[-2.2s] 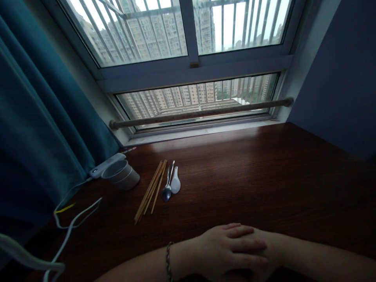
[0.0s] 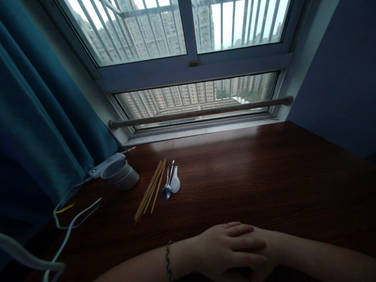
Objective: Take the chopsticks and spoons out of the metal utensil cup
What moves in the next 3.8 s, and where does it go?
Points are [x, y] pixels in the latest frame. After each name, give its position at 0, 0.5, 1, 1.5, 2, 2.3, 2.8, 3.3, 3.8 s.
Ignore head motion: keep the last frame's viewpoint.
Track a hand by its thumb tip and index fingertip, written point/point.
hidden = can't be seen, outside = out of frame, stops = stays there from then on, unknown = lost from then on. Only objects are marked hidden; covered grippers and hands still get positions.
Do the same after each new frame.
left hand: outside/[265, 263] outside/[263, 263] [246, 279]/[262, 262] outside/[264, 263] outside/[265, 262] outside/[265, 262] outside/[264, 261] stops
right hand: outside/[216, 260] outside/[217, 265] outside/[222, 270] outside/[219, 262] outside/[218, 259] outside/[218, 258] outside/[219, 261] outside/[217, 258] outside/[217, 260]

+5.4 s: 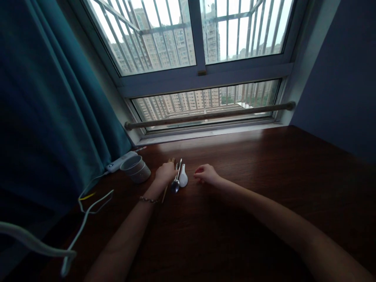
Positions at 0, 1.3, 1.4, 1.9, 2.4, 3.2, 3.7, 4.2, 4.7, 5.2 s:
white ceramic soup spoon: [183, 178] [190, 167] [196, 158] [244, 176] [242, 180] [244, 182] [244, 182] [243, 183] [242, 180] [242, 180]
pair of metal spoons: [177, 179] [178, 178] [178, 178] [178, 177] [191, 180] [234, 179] [234, 182] stops
right hand: [194, 176]/[194, 175] [189, 164]/[192, 162] [198, 156]/[199, 155] [244, 173]/[244, 172] [241, 179]/[241, 176] [240, 182]/[240, 178] [241, 181]/[240, 179] [241, 181]/[241, 178] [243, 179]/[241, 175] [239, 187]/[235, 183]

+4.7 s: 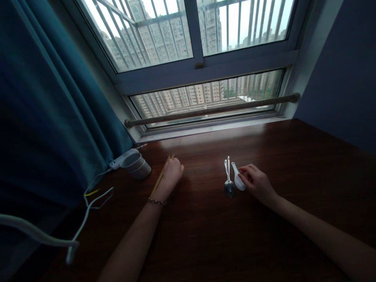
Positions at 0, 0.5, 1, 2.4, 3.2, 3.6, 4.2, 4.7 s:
bunch of wooden chopsticks: [162, 177] [163, 175] [164, 180] [212, 187] stops
metal utensil cup: [136, 165] [136, 165] [136, 165] [136, 165] [136, 165] [137, 165] [209, 182] [229, 169]
left hand: [183, 165]/[177, 163] [171, 175]/[164, 171] [172, 175]/[167, 175] [216, 177]/[213, 176] [158, 157]/[150, 158] [143, 161]/[136, 161] [193, 176]/[194, 174] [200, 186]/[207, 158]
right hand: [241, 175]/[239, 172] [236, 183]/[233, 179] [235, 186]/[232, 180] [215, 174]/[217, 175] [202, 195]/[205, 190] [200, 203]/[204, 197] [209, 178]/[203, 161] [233, 165]/[231, 164]

